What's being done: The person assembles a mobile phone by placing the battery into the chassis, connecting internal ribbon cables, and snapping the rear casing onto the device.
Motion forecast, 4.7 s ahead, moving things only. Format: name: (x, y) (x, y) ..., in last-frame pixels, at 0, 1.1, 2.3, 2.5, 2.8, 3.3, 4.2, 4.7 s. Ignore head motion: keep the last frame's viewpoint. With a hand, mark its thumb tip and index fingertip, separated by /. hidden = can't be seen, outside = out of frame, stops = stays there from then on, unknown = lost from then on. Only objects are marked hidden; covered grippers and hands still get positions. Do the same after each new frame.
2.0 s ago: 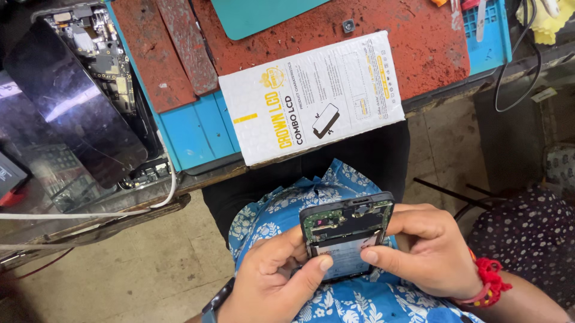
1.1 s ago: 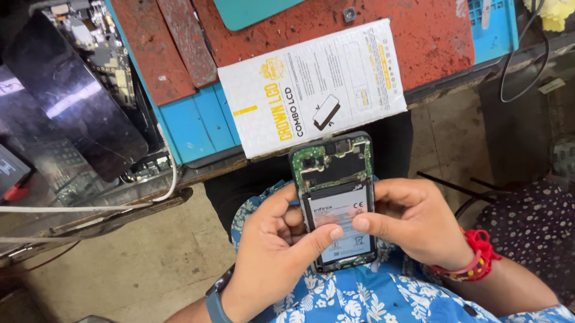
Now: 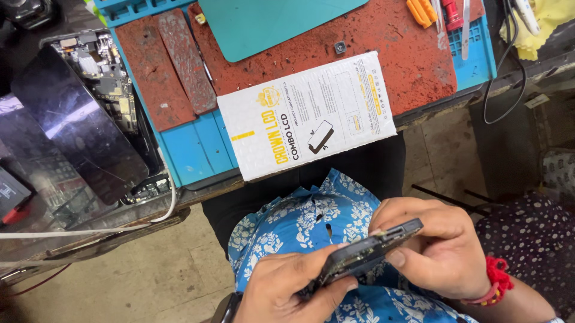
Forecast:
opened black smartphone chassis with battery: (359, 258) (385, 269) (356, 246) (357, 248) (357, 252) (354, 245) (319, 220) (349, 238)
left hand: (348, 286)/(347, 244) (345, 293)/(357, 260) (363, 254)/(350, 225) (368, 257)/(352, 227) (369, 256)/(351, 234) (363, 255)/(347, 228) (329, 210)/(306, 189) (291, 234)/(322, 142)
right hand: (391, 257)/(381, 243) (404, 260)/(388, 252) (383, 250)/(377, 238) (381, 253)/(376, 241) (379, 256)/(378, 247) (378, 245)/(374, 234) (345, 247)/(342, 231) (376, 241)/(339, 243)

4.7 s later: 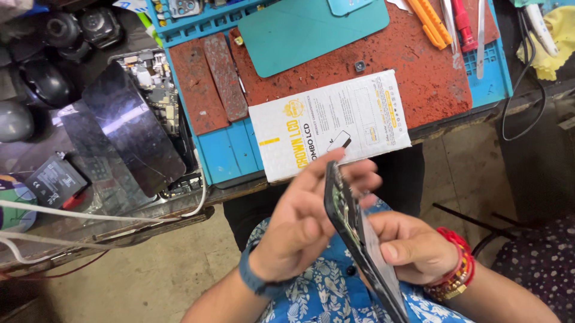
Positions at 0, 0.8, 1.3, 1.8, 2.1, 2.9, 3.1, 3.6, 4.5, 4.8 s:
opened black smartphone chassis with battery: (364, 244) (344, 241) (338, 234) (339, 237) (338, 238) (345, 243) stops
left hand: (310, 223)/(341, 151) (335, 228)/(340, 212) (343, 231)/(344, 209) (345, 238)/(345, 218) (347, 239)/(347, 218) (357, 246)/(355, 224) (358, 245)/(356, 221) (359, 247)/(357, 223) (362, 250)/(360, 227) (361, 250)/(360, 227)
right hand: (389, 247)/(354, 249) (357, 241)/(330, 258) (379, 245)/(371, 242) (380, 253)/(376, 252) (380, 253)/(375, 251) (387, 259)/(382, 257) (386, 258)/(382, 257) (388, 260)/(381, 256) (389, 265)/(389, 260) (389, 264)/(388, 261)

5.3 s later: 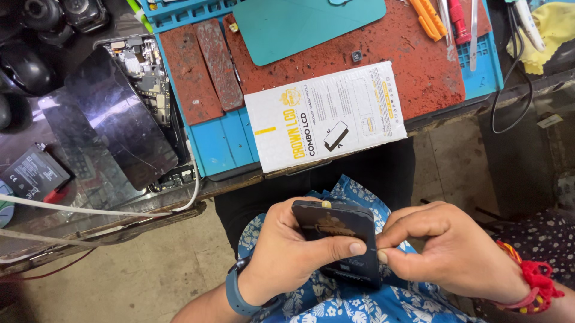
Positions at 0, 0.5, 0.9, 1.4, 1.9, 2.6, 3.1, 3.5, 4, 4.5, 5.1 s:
opened black smartphone chassis with battery: (341, 244) (338, 243) (331, 231) (347, 202) (363, 196) (361, 176) (358, 214) (405, 253) (388, 284) (388, 289) (389, 310)
left hand: (358, 249)/(355, 225) (356, 248)/(352, 225) (347, 231)/(343, 214) (331, 220)/(315, 162) (335, 211)/(332, 165) (333, 196)/(324, 153) (331, 250)/(318, 201) (324, 303)/(336, 216) (366, 291)/(374, 262) (364, 295)/(367, 269) (365, 309)/(358, 286)
right hand: (385, 262)/(382, 260) (382, 260)/(379, 256) (382, 239)/(366, 231) (369, 223)/(355, 210) (381, 200)/(354, 183) (407, 186)/(366, 169) (432, 211)/(415, 183) (418, 241)/(402, 217) (399, 299)/(387, 268) (395, 304)/(382, 272) (402, 322)/(384, 284)

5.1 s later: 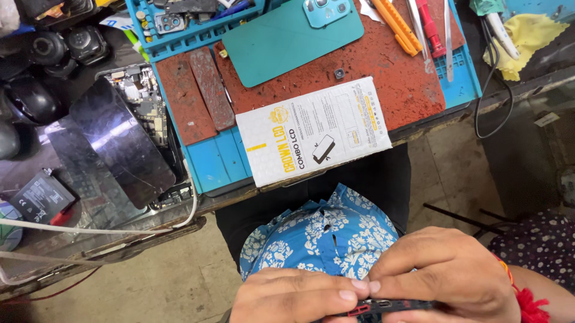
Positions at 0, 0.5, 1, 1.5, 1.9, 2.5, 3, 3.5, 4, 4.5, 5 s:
opened black smartphone chassis with battery: (368, 310) (366, 308) (376, 292) hidden (354, 135) (293, 131) (272, 165) stops
teal phone rear housing frame: hidden hidden outside outside outside outside outside outside outside (403, 76) (400, 98)
left hand: (353, 312)/(344, 289) (353, 307)/(353, 269) (353, 293)/(355, 267) (341, 226)/(357, 199) (331, 156)/(341, 122) (331, 181)/(334, 128) (294, 183)/(271, 134) (307, 182)/(275, 116) (292, 194)/(253, 117) (275, 187)/(241, 125) (285, 175)/(259, 118)
right hand: outside/(370, 287) (387, 302)/(378, 275) (409, 281)/(394, 255) (486, 227)/(462, 168) (469, 149)/(465, 127) (444, 40)/(446, 26) outside outside (463, 11)/outside (496, 95)/(417, 81) (502, 89)/(406, 71)

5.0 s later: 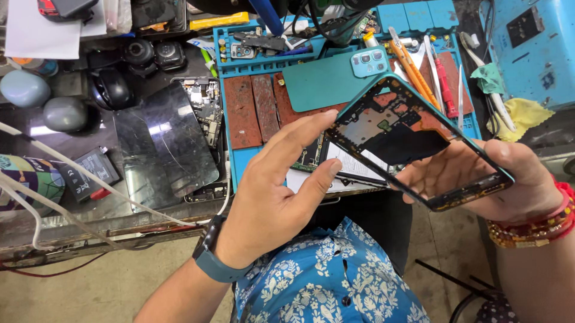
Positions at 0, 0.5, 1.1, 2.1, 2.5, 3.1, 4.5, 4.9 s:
teal phone rear housing frame: (416, 142) (412, 147) (357, 174) (348, 190) (352, 184) (357, 167) (346, 128) (345, 130)
left hand: (336, 169)/(329, 122) (327, 165)/(322, 117) (297, 175)/(295, 125) (315, 230)/(308, 130) (323, 226)/(318, 127) (328, 201)/(319, 114) (305, 149)/(305, 136) (312, 147)/(313, 138)
right hand: (494, 145)/(422, 123) (487, 146)/(421, 155) (398, 230)/(399, 165) (368, 279)/(358, 205) (365, 286)/(349, 217) (378, 259)/(356, 200) (377, 165)/(364, 119) (373, 164)/(361, 124)

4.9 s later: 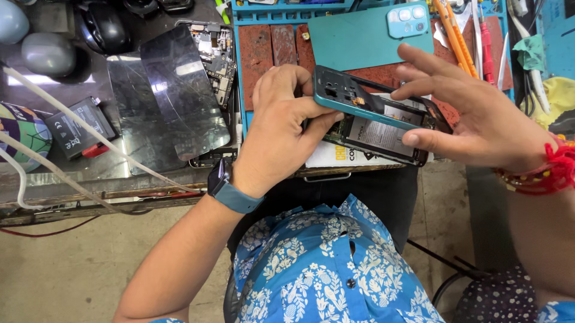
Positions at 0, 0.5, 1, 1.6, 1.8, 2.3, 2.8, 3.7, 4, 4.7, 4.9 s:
teal phone rear housing frame: (379, 103) (385, 101) (384, 88) (380, 71) (379, 67) (375, 63) (377, 63) (372, 68) (371, 72) (362, 72) (362, 72)
left hand: (337, 120)/(341, 110) (335, 111)/(337, 103) (329, 112)/(353, 100) (328, 111)/(351, 76) (327, 111)/(352, 71) (348, 94)/(357, 65) (352, 88)/(352, 89) (342, 114)/(341, 116) (321, 124)/(330, 118) (316, 126)/(330, 115) (316, 126)/(328, 115)
right hand: (406, 146)/(396, 99) (397, 175)/(400, 169) (385, 133)/(379, 118) (383, 100)/(374, 90) (378, 96)/(371, 82) (377, 88)/(371, 75) (375, 88)/(370, 78) (363, 115)/(361, 103) (364, 121)/(358, 111) (357, 129)/(348, 119) (357, 128)/(347, 117)

